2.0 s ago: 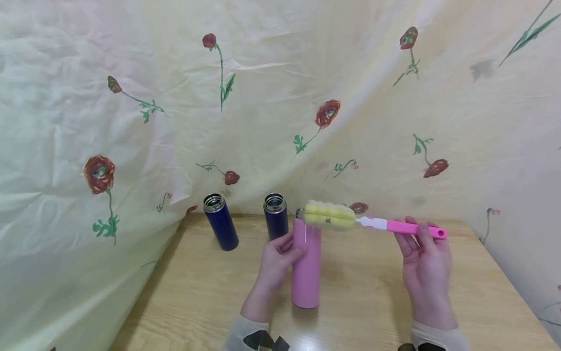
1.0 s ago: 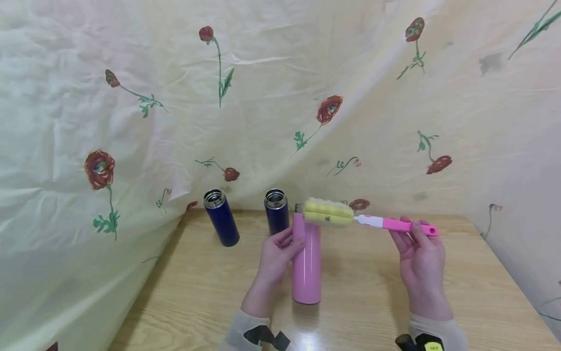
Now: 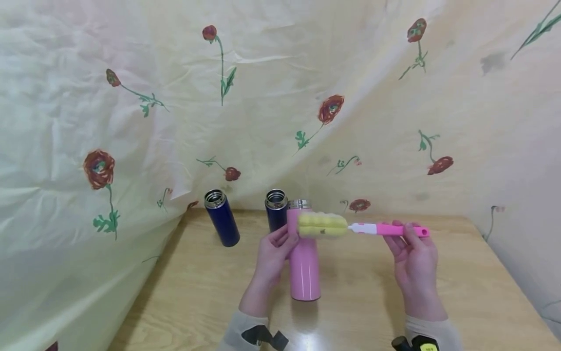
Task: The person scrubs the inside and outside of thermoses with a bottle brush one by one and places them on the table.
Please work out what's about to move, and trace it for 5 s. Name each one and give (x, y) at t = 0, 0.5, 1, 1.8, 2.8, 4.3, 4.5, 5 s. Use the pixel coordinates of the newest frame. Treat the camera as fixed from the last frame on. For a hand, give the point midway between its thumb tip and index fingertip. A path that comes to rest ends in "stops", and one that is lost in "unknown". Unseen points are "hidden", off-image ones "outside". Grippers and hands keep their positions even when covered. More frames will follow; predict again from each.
pink thermos: (303, 253) (301, 251) (300, 249) (303, 250) (311, 261) stops
bottle brush with yellow sponge and pink handle: (363, 228) (358, 241) (356, 256) (362, 243) (379, 222) (377, 224) (378, 224) (372, 232)
left hand: (304, 229) (301, 228) (299, 228) (303, 229) (314, 236) stops
right hand: (418, 224) (410, 227) (403, 231) (414, 227) (440, 225) (437, 225) (437, 224) (431, 226)

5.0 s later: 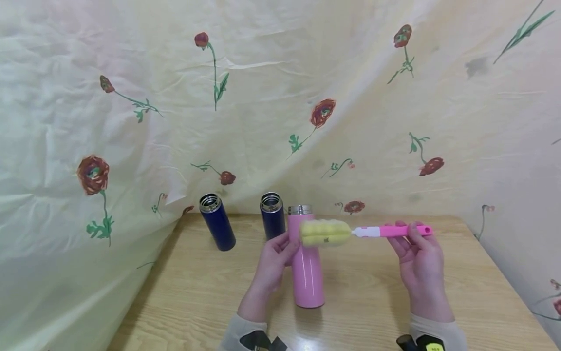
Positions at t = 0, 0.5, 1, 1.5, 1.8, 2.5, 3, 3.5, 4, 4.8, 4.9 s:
pink thermos: (305, 258) (302, 254) (299, 252) (302, 254) (307, 260) (307, 259) (307, 259) (305, 256) (302, 253) (297, 247) (298, 248)
bottle brush with yellow sponge and pink handle: (366, 232) (360, 252) (358, 267) (360, 248) (366, 230) (370, 225) (369, 223) (366, 226) (357, 239) (353, 260) (355, 255)
left hand: (308, 236) (301, 233) (300, 231) (304, 233) (310, 237) (316, 242) (313, 239) (307, 236) (302, 231) (297, 228) (298, 228)
right hand: (423, 225) (409, 229) (401, 233) (409, 229) (420, 226) (428, 225) (427, 225) (423, 226) (412, 228) (398, 231) (401, 230)

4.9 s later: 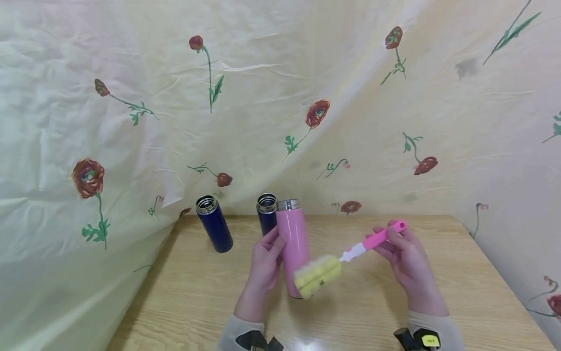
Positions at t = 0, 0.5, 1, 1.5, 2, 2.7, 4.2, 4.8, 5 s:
pink thermos: (295, 249) (304, 257) (305, 257) (310, 259) (308, 260) (301, 253) (305, 258) (313, 262) (315, 262)
bottle brush with yellow sponge and pink handle: (352, 254) (361, 229) (365, 228) (370, 223) (367, 223) (359, 235) hidden (371, 224) (373, 223)
left hand: (295, 228) (305, 236) (312, 239) (313, 240) (311, 240) (303, 232) (309, 237) (318, 246) (318, 246)
right hand: (396, 229) (414, 225) (422, 225) (428, 224) (429, 224) (412, 225) unknown

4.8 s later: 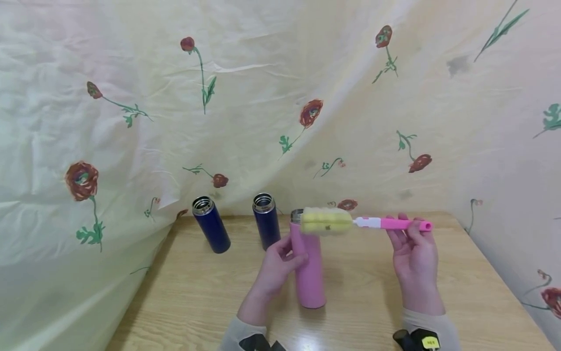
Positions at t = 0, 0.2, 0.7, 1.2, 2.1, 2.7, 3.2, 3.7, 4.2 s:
pink thermos: (309, 260) (310, 261) (308, 260) (304, 255) (294, 247) (301, 256) (303, 261) (304, 261) (301, 257)
bottle brush with yellow sponge and pink handle: (366, 222) (368, 221) (368, 221) (359, 230) (353, 263) (361, 230) (364, 223) (366, 221) (357, 231)
left hand: (314, 245) (314, 245) (312, 242) (305, 236) (294, 228) (303, 236) (310, 243) (311, 243) (304, 238)
right hand: (424, 221) (427, 220) (426, 220) (414, 221) (393, 229) (413, 222) (421, 221) (424, 222) (411, 223)

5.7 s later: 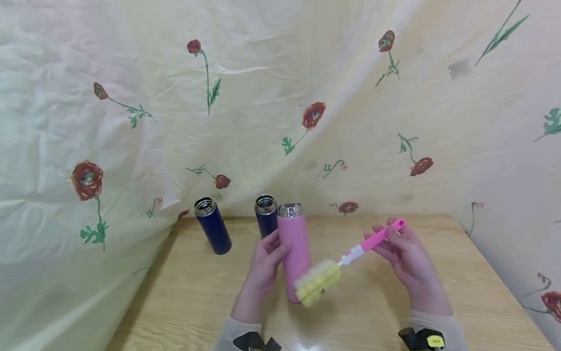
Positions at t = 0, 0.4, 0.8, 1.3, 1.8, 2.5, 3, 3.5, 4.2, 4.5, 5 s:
pink thermos: (295, 253) (296, 256) (303, 261) (305, 264) (305, 261) (297, 232) (299, 224) (298, 227) (296, 231) (296, 231) (289, 234)
bottle brush with yellow sponge and pink handle: (351, 256) (353, 244) (355, 228) (361, 225) (356, 233) (356, 268) (347, 270) (345, 271) (345, 274) (347, 272) (387, 256)
left hand: (298, 234) (300, 237) (308, 241) (313, 244) (308, 240) (301, 213) (301, 205) (303, 206) (300, 210) (299, 210) (294, 216)
right hand: (397, 227) (403, 226) (408, 227) (413, 227) (402, 228) (401, 243) (400, 256) (398, 259) (397, 257) (396, 255) (442, 246)

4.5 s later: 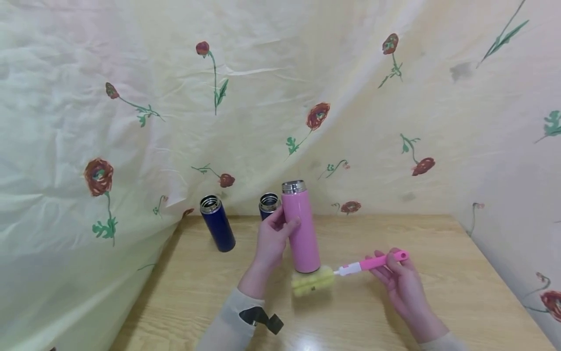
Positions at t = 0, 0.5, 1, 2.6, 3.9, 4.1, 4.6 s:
pink thermos: (302, 227) (294, 230) (335, 232) (349, 235) stops
bottle brush with yellow sponge and pink handle: (350, 269) (389, 254) (445, 246) (452, 188) (295, 168) (291, 169) (278, 167)
left hand: (303, 208) (298, 215) (340, 222) (295, 228) (278, 215) stops
right hand: (398, 253) (443, 244) (515, 244) (543, 190) (323, 139) (314, 137) (288, 133)

